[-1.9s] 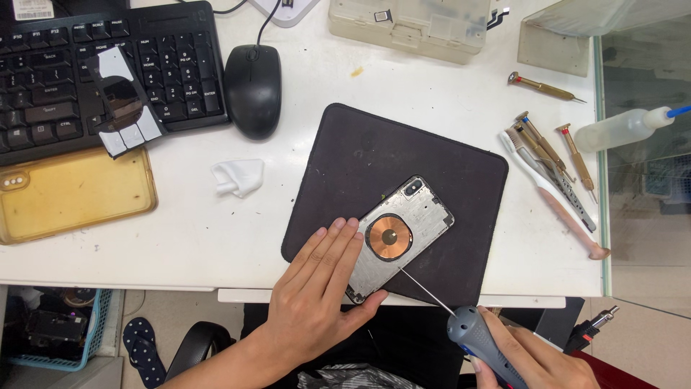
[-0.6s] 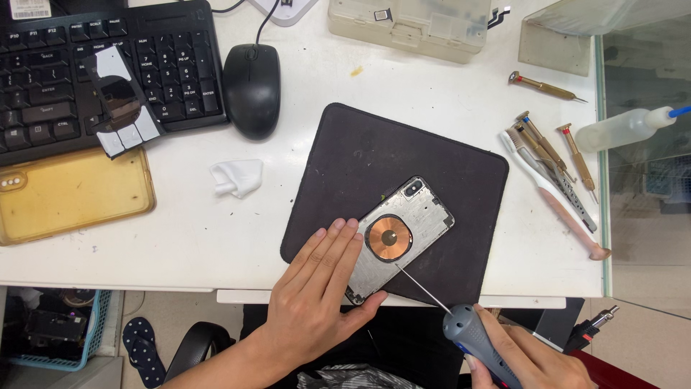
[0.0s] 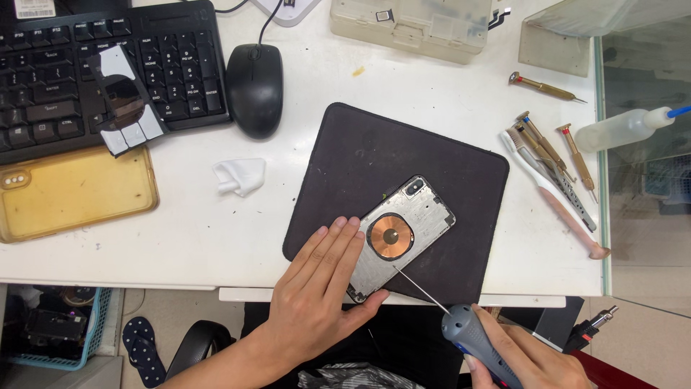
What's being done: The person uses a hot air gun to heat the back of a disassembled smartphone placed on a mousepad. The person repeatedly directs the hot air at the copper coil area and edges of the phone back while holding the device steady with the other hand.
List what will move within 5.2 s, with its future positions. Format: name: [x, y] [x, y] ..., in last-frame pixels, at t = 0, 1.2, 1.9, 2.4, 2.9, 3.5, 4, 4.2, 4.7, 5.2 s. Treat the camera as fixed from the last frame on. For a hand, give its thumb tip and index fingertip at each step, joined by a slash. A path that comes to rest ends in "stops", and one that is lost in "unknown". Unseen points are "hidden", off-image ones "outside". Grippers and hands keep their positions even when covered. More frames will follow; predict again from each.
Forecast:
grey rotary tool with thin metal rod: [474, 341] [413, 339] [419, 300] [439, 284] [458, 301] [456, 308] [457, 310] [454, 315] [448, 322] [442, 325]
left hand: [386, 293]/[358, 233] [395, 267]/[409, 271] [217, 199]/[230, 187] [208, 163]/[200, 155] [233, 200]/[222, 175] [382, 313]/[329, 238] [379, 299]/[321, 244] stops
right hand: [471, 355]/[478, 305] [437, 343]/[395, 309] [436, 307]/[418, 284] [445, 290]/[425, 270] [462, 316]/[445, 291] [458, 324]/[460, 276] [462, 326]/[466, 278] [460, 333]/[465, 284] [451, 338]/[457, 289] [444, 340]/[450, 292]

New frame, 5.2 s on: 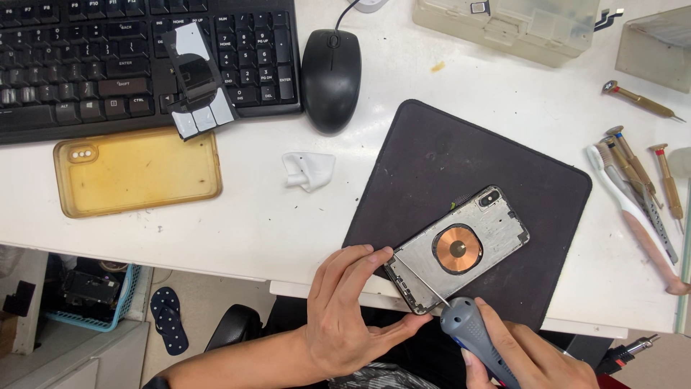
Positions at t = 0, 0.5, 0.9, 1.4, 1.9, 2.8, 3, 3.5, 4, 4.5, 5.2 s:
grey rotary tool with thin metal rod: [473, 335] [475, 337] [474, 335] [475, 336] [481, 334] [476, 337] [479, 335] [480, 335] [499, 326] [496, 329] [487, 332]
right hand: [474, 350]/[485, 303] [476, 352]/[487, 303] [477, 353]/[488, 304] [477, 352]/[489, 305] [478, 349]/[493, 299] [474, 352]/[487, 300] [474, 351]/[490, 299] [475, 352]/[491, 300] [497, 341]/[515, 296] [490, 344]/[509, 297] [480, 345]/[499, 298]

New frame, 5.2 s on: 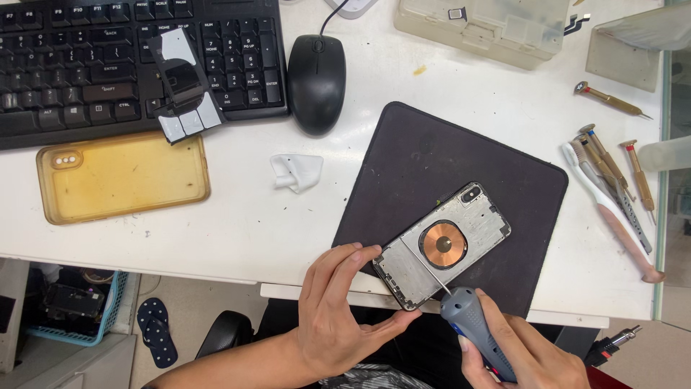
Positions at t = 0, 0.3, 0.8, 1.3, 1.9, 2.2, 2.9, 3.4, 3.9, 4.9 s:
grey rotary tool with thin metal rod: [473, 325] [463, 332] [456, 334] [458, 332] [456, 331] [453, 332] [455, 330] [478, 350] [453, 338] [457, 312]
left hand: [416, 312]/[359, 250] [414, 309]/[344, 244] [411, 316]/[346, 234] [411, 315]/[348, 233] [410, 314]/[350, 233] [410, 314]/[350, 231] [410, 314]/[350, 233] [415, 334]/[400, 263] [465, 312]/[470, 312] [339, 234]/[349, 224]
right hand: [467, 338]/[484, 292] [463, 344]/[474, 296] [456, 348]/[464, 298] [458, 347]/[469, 299] [459, 349]/[466, 297] [455, 346]/[462, 298] [455, 346]/[463, 293] [478, 360]/[482, 311] [475, 351]/[441, 314] [468, 329]/[449, 302]

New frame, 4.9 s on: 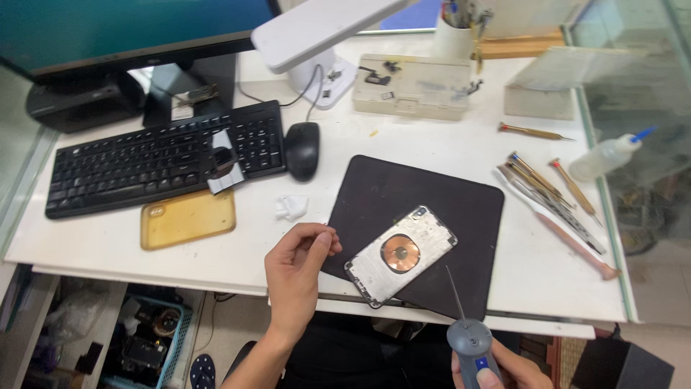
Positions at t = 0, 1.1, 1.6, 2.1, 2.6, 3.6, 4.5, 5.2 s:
smartphone with exposed copper coil: [401, 255] [416, 260] [412, 254] [412, 256] [412, 257] [414, 259] stops
grey rotary tool with thin metal rod: [473, 351] [484, 299] [486, 301] [489, 307] [490, 310] [494, 314] [510, 344] [509, 353]
left hand: [326, 237]/[334, 232] [387, 309]/[365, 223] [387, 306]/[357, 221] [389, 307]/[357, 221] [389, 308]/[359, 223] stops
right hand: [482, 365]/[468, 345] [495, 321]/[482, 275] [503, 323]/[479, 275] [503, 331]/[480, 282] [502, 337]/[481, 286] [507, 340]/[487, 291] [527, 367]/[501, 318] [530, 380]/[502, 326]

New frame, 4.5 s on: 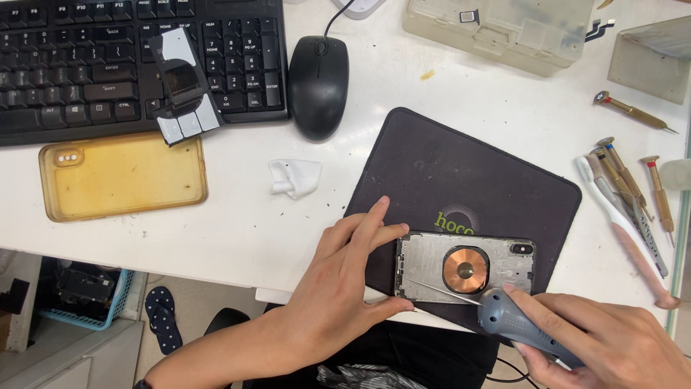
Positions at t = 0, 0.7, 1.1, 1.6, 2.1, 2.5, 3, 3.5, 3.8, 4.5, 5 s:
grey rotary tool with thin metal rod: [517, 322] [512, 328] [513, 332] [510, 331] [509, 330] [509, 333] [510, 331] [515, 337] [510, 333] [512, 320] [513, 315]
left hand: [408, 312]/[384, 201] [410, 313]/[382, 201] [409, 312]/[381, 200] [409, 312]/[385, 200] [409, 309]/[385, 200] [408, 309]/[390, 204] [410, 309]/[393, 206] [408, 309]/[399, 216] [410, 307]/[396, 210] stops
right hand: [530, 346]/[513, 295] [528, 355]/[510, 302] [531, 359]/[512, 307] [527, 358]/[510, 308] [525, 357]/[506, 303] [529, 360]/[507, 307] [525, 359]/[509, 305] [534, 366]/[513, 311] [528, 361]/[510, 308] [522, 351]/[508, 291] [522, 344]/[506, 284]

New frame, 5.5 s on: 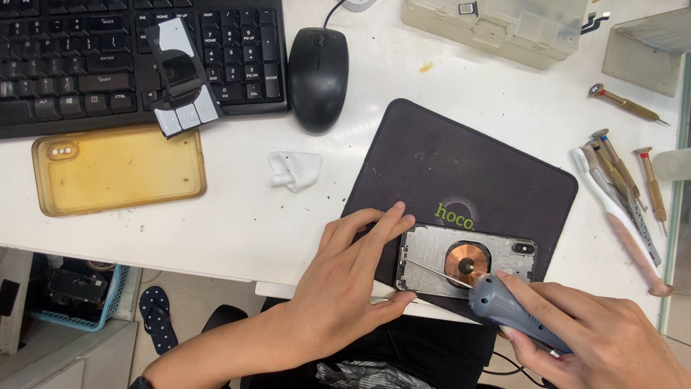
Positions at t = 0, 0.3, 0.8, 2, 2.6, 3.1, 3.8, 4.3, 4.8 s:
smartphone with exposed copper coil: [466, 265] [466, 265] [466, 265] [467, 265] [467, 266] [467, 265] [467, 264] [480, 237] [480, 237]
grey rotary tool with thin metal rod: [509, 308] [508, 306] [507, 309] [509, 302] [508, 296] [507, 291] [566, 352] [499, 363] [473, 371]
left hand: [413, 303]/[396, 205] [413, 303]/[397, 205] [411, 302]/[396, 205] [412, 303]/[397, 205] [413, 302]/[399, 205] [413, 304]/[396, 205] [410, 307]/[412, 220] [489, 355]/[494, 309] [498, 361]/[507, 361]
right hand: [516, 334]/[503, 278] [513, 334]/[501, 277] [517, 337]/[500, 278] [514, 328]/[504, 272] [512, 324]/[503, 265] [510, 321]/[501, 261] [559, 366]/[577, 318] [498, 379]/[509, 335] outside/[460, 347]

